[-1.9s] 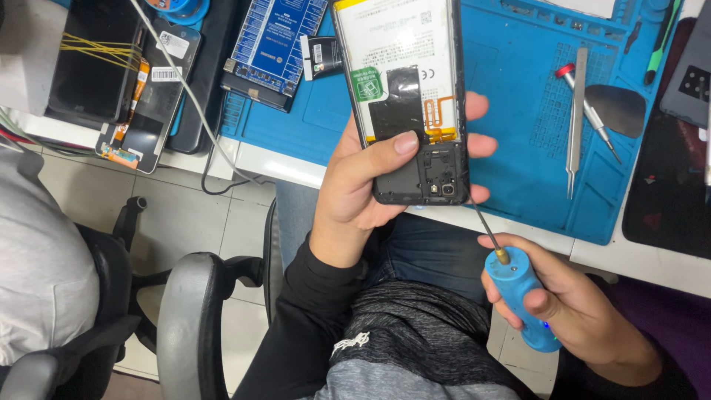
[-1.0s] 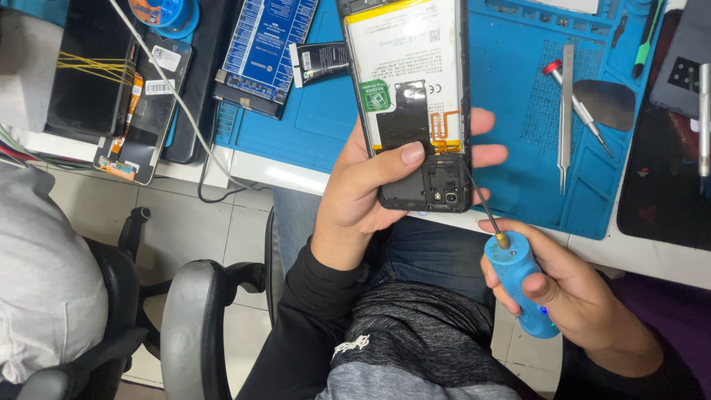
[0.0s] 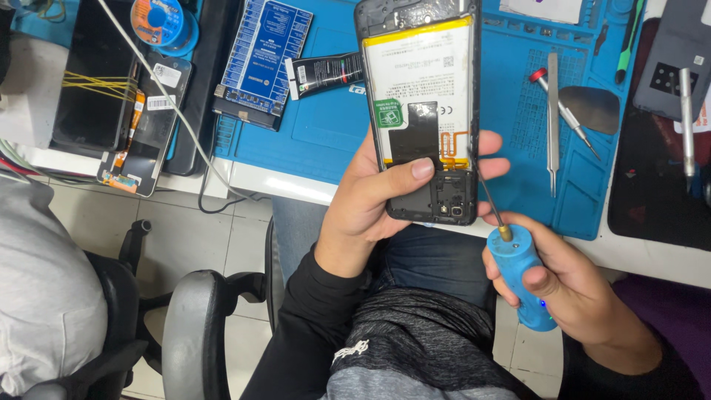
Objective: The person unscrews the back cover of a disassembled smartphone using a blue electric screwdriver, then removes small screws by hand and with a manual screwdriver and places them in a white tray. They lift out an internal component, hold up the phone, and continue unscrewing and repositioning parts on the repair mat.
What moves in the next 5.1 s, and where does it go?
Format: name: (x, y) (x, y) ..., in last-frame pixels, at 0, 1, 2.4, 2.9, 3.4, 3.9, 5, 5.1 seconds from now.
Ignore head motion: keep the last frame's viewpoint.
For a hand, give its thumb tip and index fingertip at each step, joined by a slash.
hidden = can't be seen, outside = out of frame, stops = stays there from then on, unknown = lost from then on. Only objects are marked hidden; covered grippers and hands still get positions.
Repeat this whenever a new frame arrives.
opened smartphone with exposed battery: (422, 106) (412, 111) (458, 112) (485, 109) (481, 126) (404, 172) (421, 197) (426, 198)
blue electric screwdriver: (520, 274) (517, 281) (537, 258) (554, 248) (556, 260) (504, 265) (513, 266) (516, 263)
left hand: (428, 162)/(455, 109) (424, 172)/(448, 118) (460, 175)/(482, 107) (479, 169)/(497, 90) (473, 188)/(490, 102) (415, 166)/(440, 130) (428, 199)/(444, 154) (433, 199)/(450, 154)
right hand: (538, 270)/(485, 221) (537, 278)/(485, 226) (558, 257)/(509, 201) (577, 245)/(524, 190) (578, 259)/(528, 198) (510, 266)/(478, 213) (521, 267)/(489, 212) (528, 264)/(495, 209)

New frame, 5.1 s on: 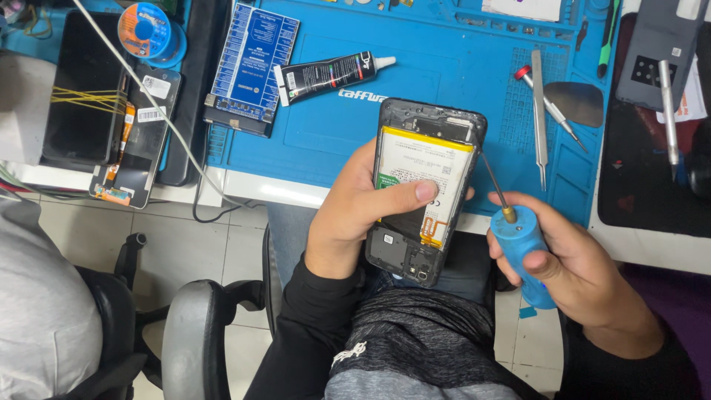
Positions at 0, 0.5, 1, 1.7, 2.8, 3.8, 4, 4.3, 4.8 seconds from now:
opened smartphone with exposed battery: (423, 189) (412, 187) (394, 187) (419, 200) (437, 221) (411, 235) (408, 239) (401, 242) (394, 247)
blue electric screwdriver: (523, 256) (509, 270) (502, 293) (516, 277) (574, 270) (568, 256) (548, 261) (535, 264) (560, 247)
left hand: (431, 189)/(447, 140) (421, 184)/(436, 137) (403, 187)/(417, 138) (433, 206)/(452, 155) (455, 243)/(468, 164) (417, 212)/(421, 181) (418, 218)/(407, 190) (418, 222)/(398, 205) (409, 227)/(383, 214)
right hand: (538, 256)/(497, 199) (518, 269)/(479, 213) (505, 290)/(469, 231) (529, 279)/(486, 215) (560, 278)/(536, 212) (552, 282)/(534, 216) (524, 285)/(511, 222) (509, 290)/(502, 222) (539, 267)/(537, 212)

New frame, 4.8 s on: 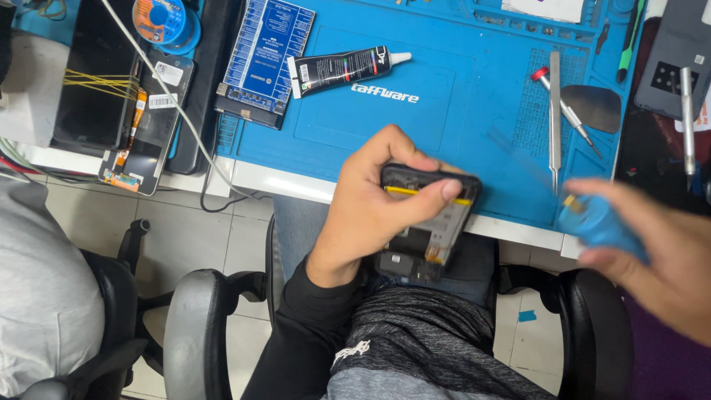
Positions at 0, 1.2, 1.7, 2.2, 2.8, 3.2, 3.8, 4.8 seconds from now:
opened smartphone with exposed battery: (424, 220) (423, 220) (433, 134) (440, 148) (422, 149) stops
blue electric screwdriver: (602, 229) (572, 234) (556, 236) (536, 238) (505, 262) (489, 256) (486, 251) (459, 33)
left hand: (452, 188)/(424, 174) (454, 164)/(423, 155) (389, 94)/(379, 103) (406, 146)/(408, 122) (469, 234)/(492, 223) (421, 185)/(445, 188) (402, 187)/(424, 162) (264, 237)/(248, 240)
right hand: (579, 249)/(576, 193) (554, 256)/(539, 192) (605, 229)/(560, 193) (577, 244)/(545, 210) (520, 280)/(487, 240) (508, 281)/(464, 236) (480, 260)/(444, 223) (430, 102)/(435, 55)

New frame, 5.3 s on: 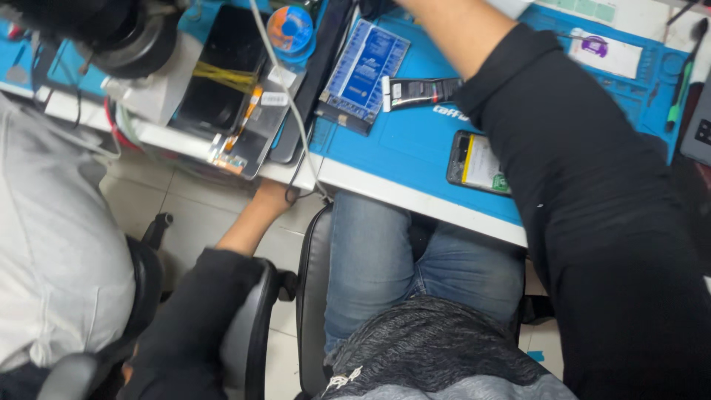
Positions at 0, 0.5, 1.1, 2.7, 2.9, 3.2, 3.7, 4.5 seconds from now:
opened smartphone with exposed battery: (489, 167) (489, 167) (489, 167) (516, 163) (513, 167) (521, 170) (531, 175) (543, 150)
blue electric screwdriver: (474, 3) outside stops
silver screwdriver with red cap: hidden hidden (621, 140) (563, 126) (558, 124) (547, 133) (544, 141) (614, 127)
white plastic tray: outside outside outside hidden hidden (475, 46) (456, 88) (458, 79)
left hand: (312, 159)/(310, 153) (312, 35)/(303, 34) (315, 54)/(305, 55) unknown

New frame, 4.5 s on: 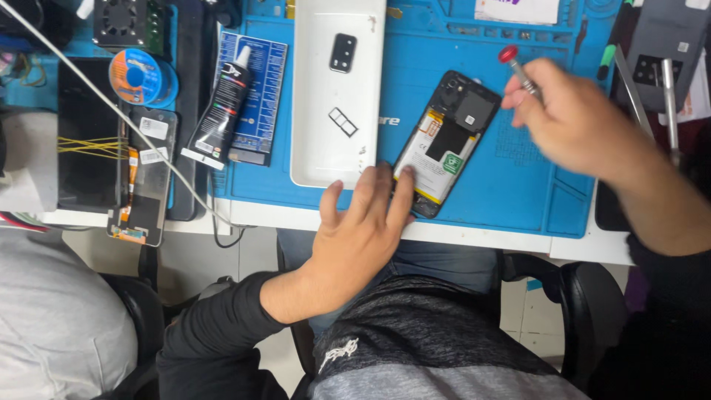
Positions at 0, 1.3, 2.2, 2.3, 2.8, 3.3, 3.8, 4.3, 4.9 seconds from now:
silver screwdriver with red cap: (530, 87) (565, 37) outside outside outside outside (452, 19) (428, 33) (426, 36)
left hand: (398, 206)/(402, 166) (365, 156)/(363, 149) (422, 60)/(429, 50) (419, 64)/(424, 56) (414, 74)/(417, 71) (412, 58)/(413, 53) outside outside (374, 22)/(365, 20)
right hand: (517, 89)/(515, 84) (536, 63)/(532, 58) outside (516, 8)/outside (481, 42)/outside (464, 35)/outside (437, 38)/outside (426, 42)/(436, 1) (419, 46)/(401, 8)

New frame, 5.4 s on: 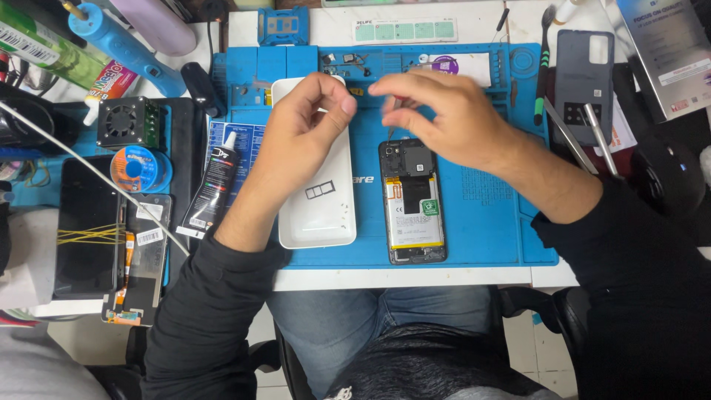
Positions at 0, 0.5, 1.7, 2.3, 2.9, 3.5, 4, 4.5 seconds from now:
silver screwdriver with red cap: (396, 109) (467, 54) (446, 76) (425, 102) (417, 112) (407, 118) (413, 108) (424, 95)
left hand: (354, 103)/(351, 104) (371, 121)/(372, 117) (380, 124)/(373, 117) (300, 75)/(309, 79) (319, 123)/(323, 114) (337, 105)/(337, 102) (325, 115)/(323, 99) (327, 114)/(332, 102)
right hand: (388, 122)/(373, 88) (438, 71)/outside (418, 88)/(481, 23) (412, 114)/(429, 69) (410, 113)/(411, 81) (403, 121)/(390, 100) (408, 125)/(395, 81) (417, 112)/(410, 56)

